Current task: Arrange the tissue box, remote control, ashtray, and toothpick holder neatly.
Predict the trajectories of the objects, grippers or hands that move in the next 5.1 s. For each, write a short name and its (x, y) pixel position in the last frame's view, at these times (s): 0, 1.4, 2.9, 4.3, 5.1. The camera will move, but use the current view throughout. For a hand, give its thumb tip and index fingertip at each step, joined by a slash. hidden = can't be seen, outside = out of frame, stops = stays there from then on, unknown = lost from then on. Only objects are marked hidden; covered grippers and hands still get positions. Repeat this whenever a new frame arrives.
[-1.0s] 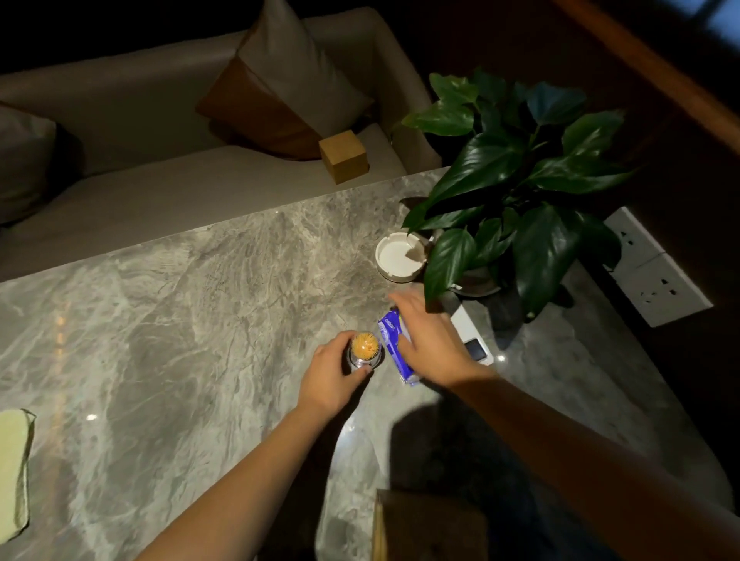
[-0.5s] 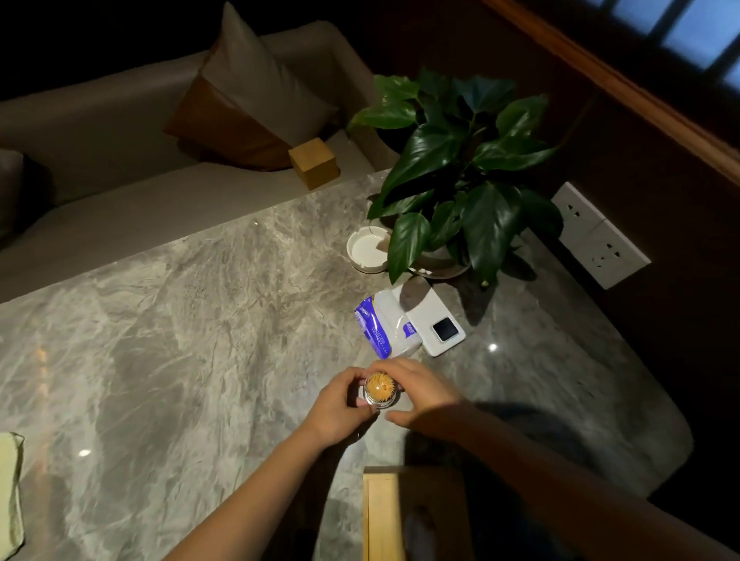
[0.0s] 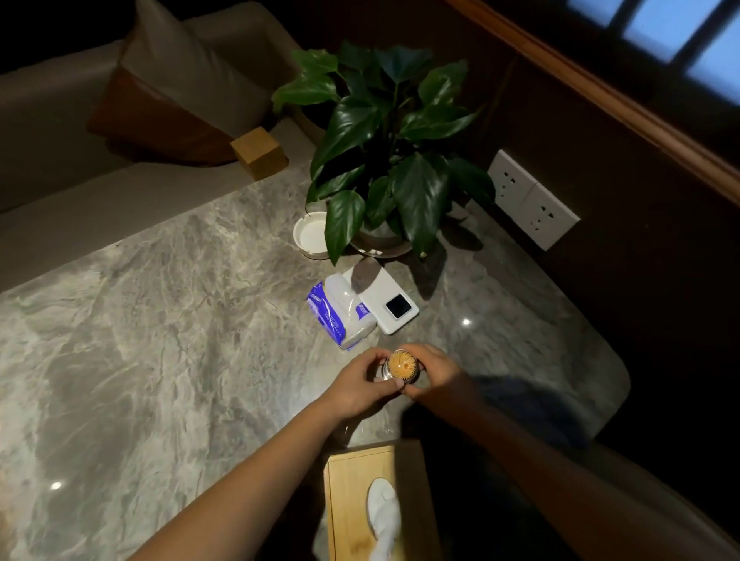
toothpick holder with orange top: (401, 367) (500, 343) (499, 361) hidden hidden
wooden tissue box: (380, 505) (380, 505) (387, 482) (427, 378) (418, 377)
left hand: (399, 386)/(395, 362) (497, 354)/(481, 332) (373, 478)/(366, 476) (407, 383)/(388, 382) (398, 383)/(377, 378)
right hand: (400, 388)/(398, 352) (486, 363)/(490, 331) (394, 477)/(393, 441) (432, 367)/(430, 348) (422, 368)/(420, 348)

